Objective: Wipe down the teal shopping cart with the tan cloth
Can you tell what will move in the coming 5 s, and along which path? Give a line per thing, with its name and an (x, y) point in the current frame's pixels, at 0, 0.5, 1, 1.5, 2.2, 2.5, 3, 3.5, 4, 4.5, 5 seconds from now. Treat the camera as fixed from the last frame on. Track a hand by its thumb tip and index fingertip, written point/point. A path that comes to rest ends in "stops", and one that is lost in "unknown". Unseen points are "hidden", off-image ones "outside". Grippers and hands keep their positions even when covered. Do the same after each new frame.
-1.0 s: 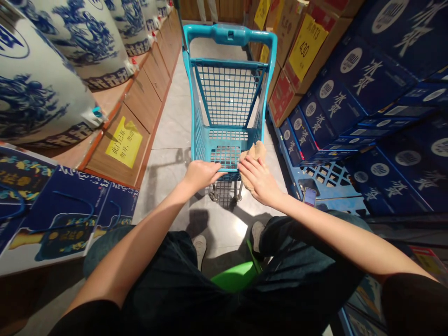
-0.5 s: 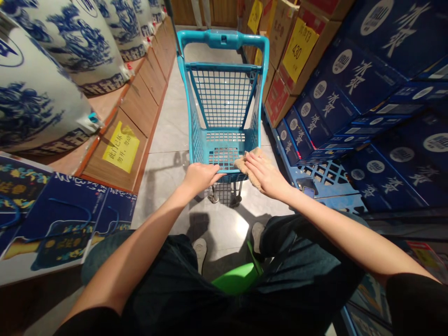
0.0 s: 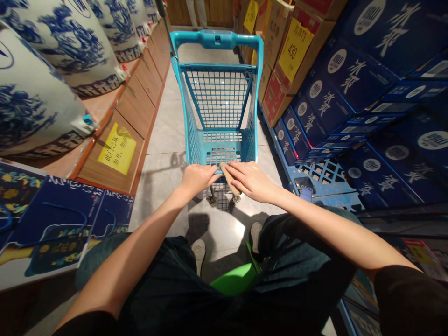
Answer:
tan cloth: (232, 178) (236, 172) (234, 170) (246, 163) (252, 160) (245, 165) (250, 163) (257, 158) (253, 160) (245, 162) (249, 162)
left hand: (218, 174)/(210, 175) (222, 175)/(215, 176) (222, 174)/(217, 175) (217, 174)/(211, 175) (222, 172)/(218, 174) (219, 173)/(214, 175) (221, 172)/(217, 174) (222, 172)/(216, 173) (222, 172)/(217, 173) (223, 172)/(219, 173) (223, 171)/(221, 173)
right hand: (229, 184)/(221, 169) (235, 177)/(231, 166) (237, 176)/(231, 170) (237, 176)/(230, 170) (242, 173)/(237, 170) (237, 175)/(229, 171) (231, 175)/(226, 173) (243, 172)/(241, 170) (248, 169)/(248, 170) (235, 172)/(232, 171) (230, 171)/(229, 172)

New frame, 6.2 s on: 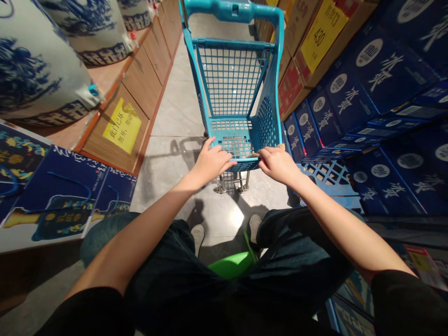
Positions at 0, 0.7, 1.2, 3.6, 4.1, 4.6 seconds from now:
tan cloth: (260, 152) (264, 150) (266, 150) hidden (261, 163) (250, 164)
right hand: (261, 160)/(258, 159) (258, 162)/(253, 160) (255, 162)/(245, 158) unknown

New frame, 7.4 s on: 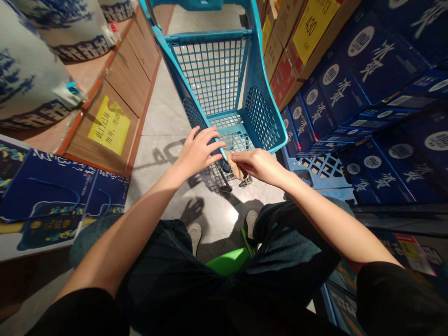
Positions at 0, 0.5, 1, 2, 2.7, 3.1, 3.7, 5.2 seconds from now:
teal shopping cart: (221, 97) (217, 98) (212, 98) (210, 97) (209, 97) (203, 98) (199, 99) (198, 100)
tan cloth: (235, 166) (263, 161) (254, 171) (260, 167) (256, 172) (261, 168) (263, 168) (268, 153)
left hand: (218, 154)/(226, 146) (229, 158)/(236, 148) (231, 155)/(234, 150) (232, 153)/(235, 150) (234, 153)/(236, 150) (232, 151)/(233, 145) (208, 133)/(210, 132) (213, 135)/(213, 134)
right hand: (235, 168)/(228, 168) (264, 160)/(256, 161) (252, 166)/(244, 167) (257, 164)/(252, 164) (253, 167)/(249, 169) (259, 165)/(257, 167) (259, 168)/(257, 165) (271, 161)/(275, 162)

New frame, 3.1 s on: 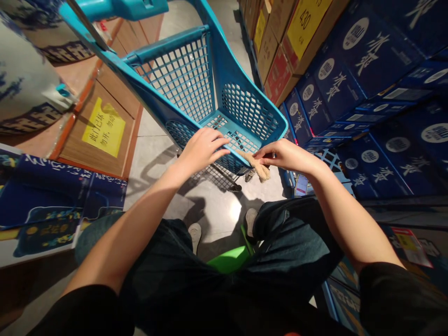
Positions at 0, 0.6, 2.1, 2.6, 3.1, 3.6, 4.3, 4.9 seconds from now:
teal shopping cart: (196, 97) (192, 98) (190, 99) (191, 100) (191, 100) (184, 102) (187, 105) (188, 103)
tan cloth: (258, 166) (259, 166) (263, 151) (257, 153) (250, 147) (252, 148) stops
left hand: (227, 150)/(228, 144) (202, 133)/(204, 132) (208, 135)/(208, 133) (208, 135)/(208, 135) (209, 134)/(209, 134) (216, 136)/(213, 136) (214, 140)/(213, 138) (216, 141)/(214, 140)
right hand: (255, 163)/(253, 165) (255, 166)/(253, 163) (267, 159)/(270, 159) (263, 162)/(264, 158) (252, 159)/(245, 142) (259, 158)/(250, 143) (262, 156)/(252, 149) (265, 156)/(256, 146)

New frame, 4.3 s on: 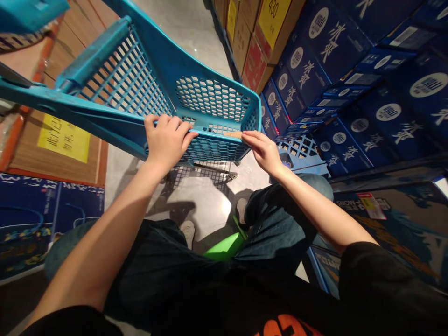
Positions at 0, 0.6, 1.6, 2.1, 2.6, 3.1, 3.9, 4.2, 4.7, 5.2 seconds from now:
teal shopping cart: (161, 95) (162, 93) (165, 93) (163, 94) (163, 96) (166, 94) (167, 95) (168, 92) (172, 89) (174, 90)
tan cloth: (237, 135) (237, 136) (234, 134) (247, 130) (231, 130) (218, 127) (235, 128) (209, 125) (219, 125) (216, 125)
left hand: (195, 132)/(194, 131) (197, 132)/(196, 132) (158, 119)/(153, 121) (165, 122)/(157, 126) (168, 128)/(158, 128) (174, 126)/(150, 130) (172, 126)/(148, 132) (171, 125)/(146, 132) (169, 124)/(136, 130) (168, 124)/(135, 129)
right hand: (244, 144)/(234, 138) (248, 144)/(238, 135) (240, 141)/(232, 131) (254, 136)/(248, 127) (241, 134)/(232, 126) (230, 135)/(222, 127) (240, 129)/(236, 133) (221, 133)/(212, 125) (233, 135)/(222, 124) (233, 139)/(218, 127)

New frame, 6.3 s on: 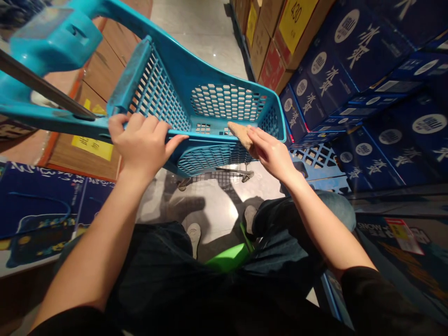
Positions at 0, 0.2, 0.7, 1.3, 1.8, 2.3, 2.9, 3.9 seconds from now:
tan cloth: (241, 134) (245, 135) (235, 133) (236, 135) (242, 135) (256, 135) (264, 139) (250, 137)
left hand: (186, 135)/(173, 143) (186, 137)/(176, 141) (188, 139)/(178, 134) (188, 141)/(179, 135) (189, 137)/(183, 133) stops
right hand: (253, 147)/(242, 134) (258, 146)/(245, 135) (247, 148)/(235, 137) (248, 148)/(237, 138) (250, 141)/(240, 132) (262, 138)/(257, 138) (268, 139)/(262, 141) (259, 140)/(250, 134)

